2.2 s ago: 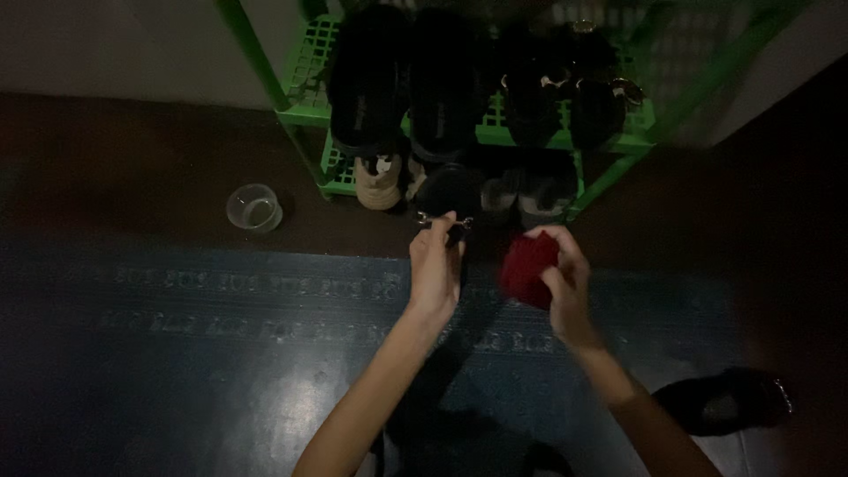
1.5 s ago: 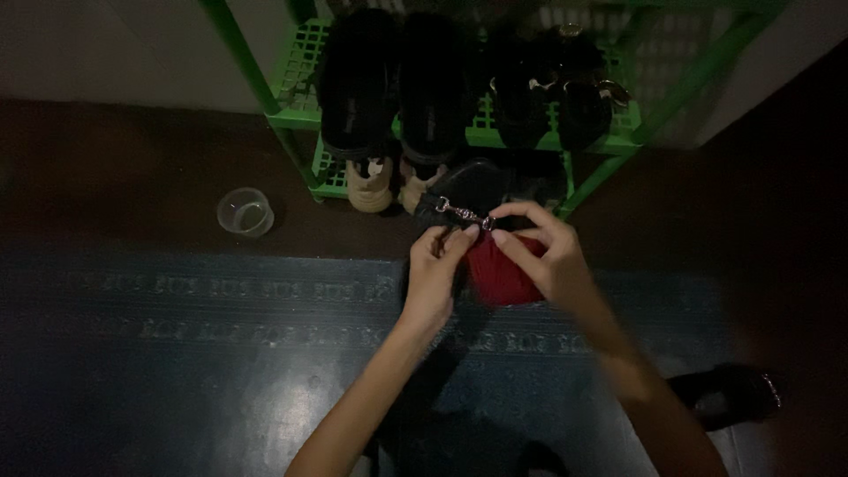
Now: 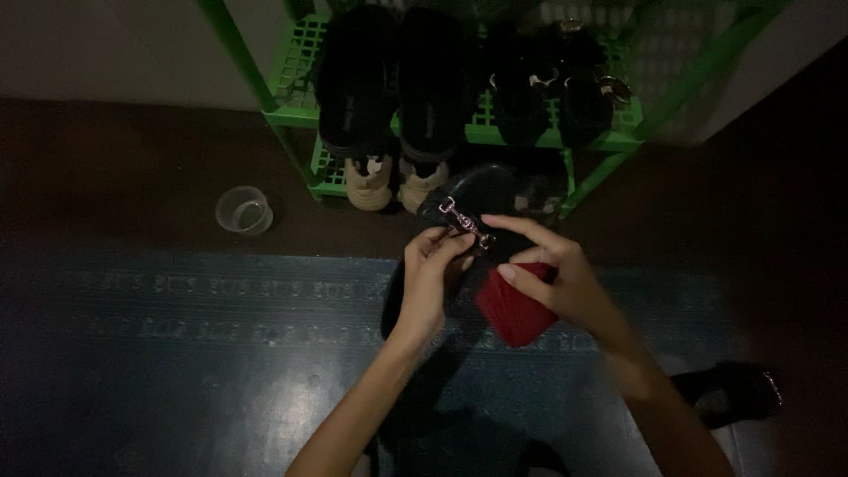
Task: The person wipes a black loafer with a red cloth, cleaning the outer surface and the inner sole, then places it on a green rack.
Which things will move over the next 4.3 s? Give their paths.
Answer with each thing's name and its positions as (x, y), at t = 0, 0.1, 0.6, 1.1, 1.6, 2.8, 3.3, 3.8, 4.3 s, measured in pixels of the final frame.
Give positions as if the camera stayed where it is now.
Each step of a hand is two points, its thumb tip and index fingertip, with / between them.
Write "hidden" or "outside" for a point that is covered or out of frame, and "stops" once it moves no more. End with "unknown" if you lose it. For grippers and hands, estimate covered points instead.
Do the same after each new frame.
black loafer with metal buckle: (448, 241) (448, 241) (443, 248) (429, 245) (433, 250) stops
red cloth: (514, 306) (513, 306) (503, 317) (537, 259) (502, 218) (487, 238) (507, 211) (484, 236) (488, 231)
left hand: (463, 235)/(469, 232) (466, 237)/(472, 236) (457, 223)/(464, 254) (451, 218)/(447, 258) (454, 221)/(456, 261) (447, 224)/(455, 258) (448, 227)/(444, 271) (448, 230)/(454, 264) (454, 231)/(449, 269)
right hand: (503, 269)/(492, 220) (501, 273)/(487, 222) (489, 292)/(474, 241) (564, 210)/(552, 224) (525, 229)/(504, 196) (495, 237)/(483, 212) (510, 215)/(505, 193) (500, 237)/(480, 218) (502, 230)/(488, 212)

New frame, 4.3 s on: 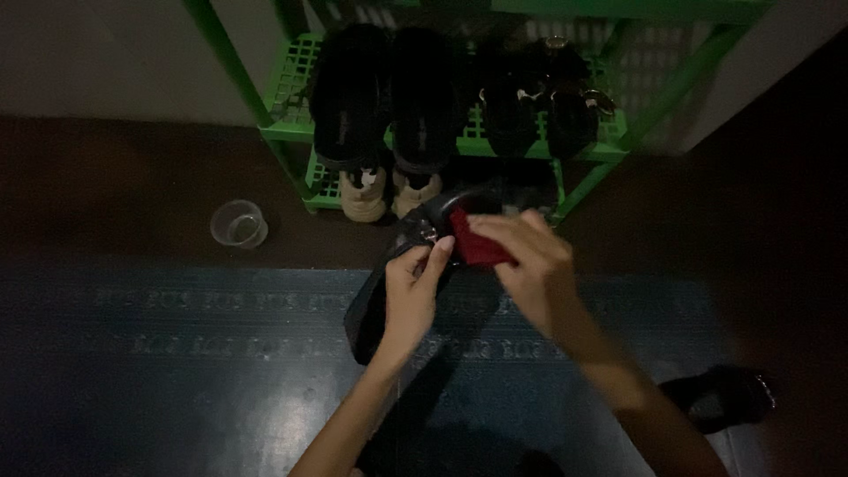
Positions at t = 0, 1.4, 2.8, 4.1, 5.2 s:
red cloth: (480, 240) (481, 228) (519, 224) (507, 230) (482, 252)
left hand: (447, 240)/(443, 278) (458, 264)/(465, 254) (445, 246)/(440, 284) (446, 244)/(455, 275) (445, 243)/(449, 285)
right hand: (494, 238)/(480, 221) (487, 222)/(481, 195) (519, 209)/(529, 182) (519, 217)/(510, 209) (516, 247)/(487, 231)

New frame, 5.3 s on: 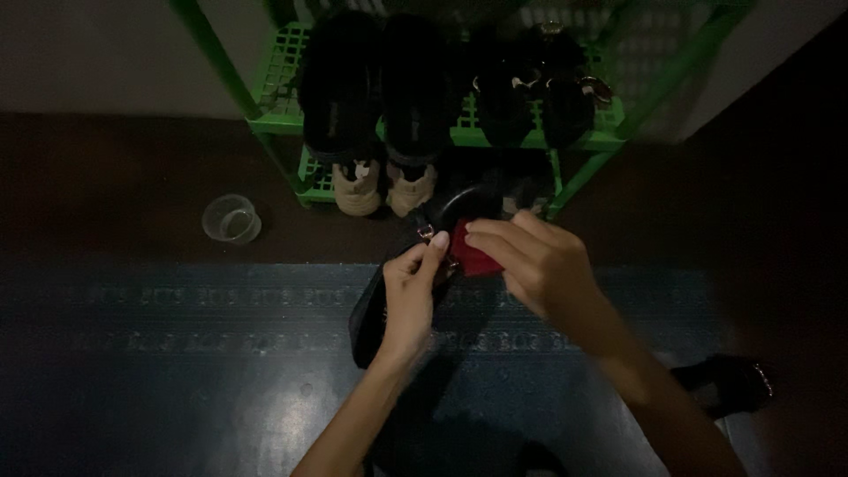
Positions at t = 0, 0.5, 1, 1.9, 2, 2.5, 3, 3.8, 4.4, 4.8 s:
black loafer with metal buckle: (421, 260) (426, 258) (424, 262) (430, 262) (430, 262) (428, 260) (448, 250) (452, 246) (450, 257) (424, 251)
red cloth: (477, 250) (472, 238) (470, 238) (511, 208) (511, 211) (473, 234) (516, 216) (486, 269) (553, 242) (499, 287)
left hand: (441, 237)/(450, 275) (438, 238)/(451, 270) (438, 241)/(450, 273) (439, 242)/(452, 275) (438, 240)/(450, 275) (440, 242)/(452, 277) (434, 234)/(451, 252) (424, 226)/(446, 232) (456, 245)/(471, 260) (476, 286)/(478, 271)
right hand: (505, 240)/(475, 231) (490, 235)/(470, 221) (491, 238)/(474, 217) (513, 194)/(512, 173) (510, 197)/(516, 174) (484, 233)/(474, 220) (503, 202)/(513, 190) (481, 276)/(480, 265) (558, 232)/(562, 211) (508, 276)/(489, 271)

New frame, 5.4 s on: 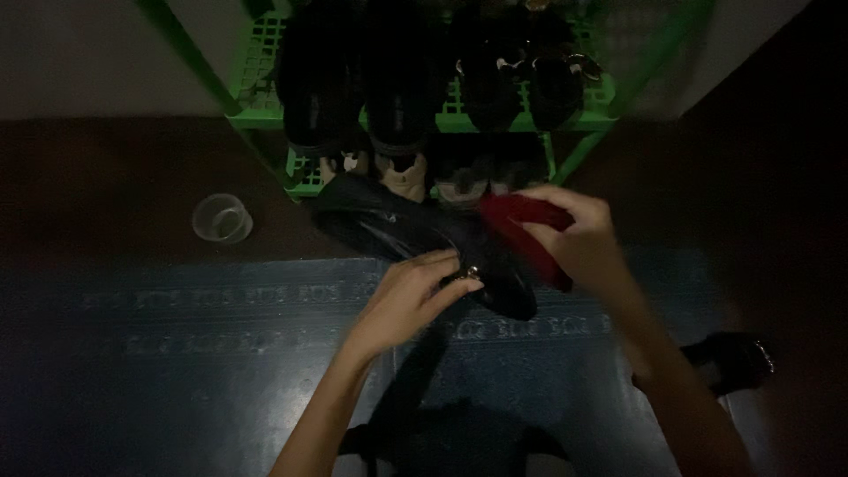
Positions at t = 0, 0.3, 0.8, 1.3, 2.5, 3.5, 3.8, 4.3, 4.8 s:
black loafer with metal buckle: (427, 241) (433, 255) (424, 275) (448, 250) (456, 243) (454, 248) stops
red cloth: (525, 235) (521, 259) (524, 259) (518, 258) (462, 294) (466, 305) (509, 231) (472, 297) (506, 230)
left hand: (473, 286)/(461, 291) (454, 262)/(445, 278) (454, 299)/(425, 303) (429, 323)/(433, 302) (423, 322)/(424, 307) (412, 321)/(426, 303) (413, 329)/(429, 308) (417, 334)/(427, 319) (422, 340)/(426, 324)
right hand: (515, 225)/(507, 197) (503, 243)/(502, 224) (511, 245)/(512, 232) (514, 245)/(516, 224) (464, 291)/(447, 277) (464, 307)/(461, 285) (518, 236)/(503, 221) (483, 293)/(468, 274) (526, 239)/(500, 213)

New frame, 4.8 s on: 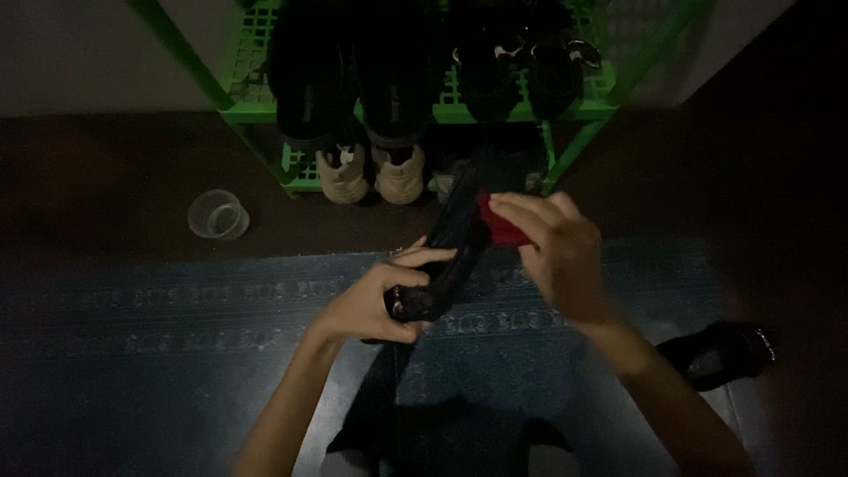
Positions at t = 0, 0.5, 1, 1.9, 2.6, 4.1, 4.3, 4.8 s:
red cloth: (504, 223) (465, 286) (519, 229) (517, 212) (508, 229) (503, 243) (500, 243) (526, 187)
left hand: (421, 335)/(424, 319) (420, 335)/(422, 317) (422, 339)/(420, 326) (422, 340)/(429, 323) (420, 338)/(422, 322) (429, 345)/(433, 327) (432, 344)/(435, 325) (431, 350)/(434, 334)
right hand: (524, 231)/(498, 205) (488, 281)/(459, 267) (536, 229)/(514, 207) (531, 214)/(512, 191) (525, 248)/(498, 213) (497, 222)/(509, 193) (492, 227)/(500, 199) (521, 165)/(525, 143)

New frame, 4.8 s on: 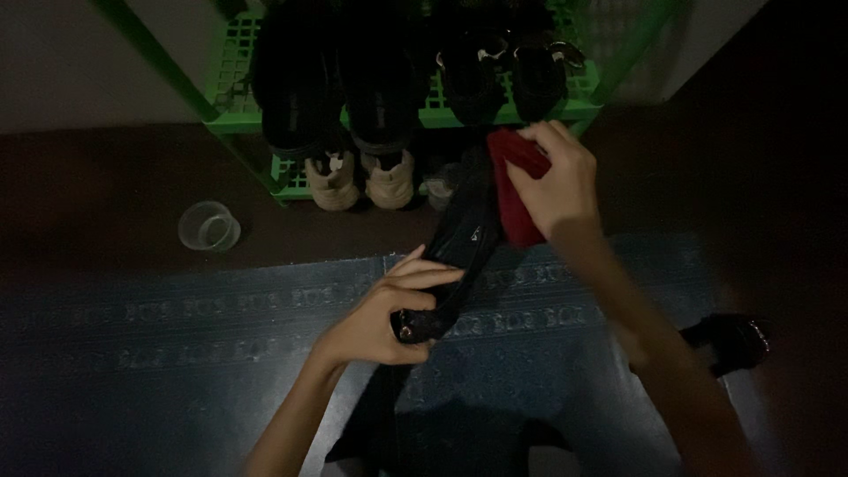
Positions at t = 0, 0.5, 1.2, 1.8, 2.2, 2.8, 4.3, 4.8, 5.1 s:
black loafer with metal buckle: (460, 246) (452, 241) (458, 239) (459, 235) (454, 242) (457, 236) (512, 225) (480, 242) (481, 238)
red cloth: (517, 184) (495, 222) (517, 210) (539, 181) (499, 235) (503, 208) (550, 260) (557, 251) (541, 246)
left hand: (427, 351)/(430, 335) (426, 336)/(425, 323) (425, 339)/(424, 326) (423, 341)/(418, 328) (423, 343)/(413, 333) (433, 336)/(426, 324) (507, 323)/(505, 249) (459, 215)/(497, 226) (466, 227)/(490, 240)
right hand: (511, 163)/(515, 140) (491, 210)/(488, 177) (518, 197)/(531, 171) (541, 156)/(557, 135) (493, 231)/(489, 192) (505, 206)/(507, 167) (518, 253)/(548, 179) (522, 266)/(553, 178) (522, 216)/(542, 173)

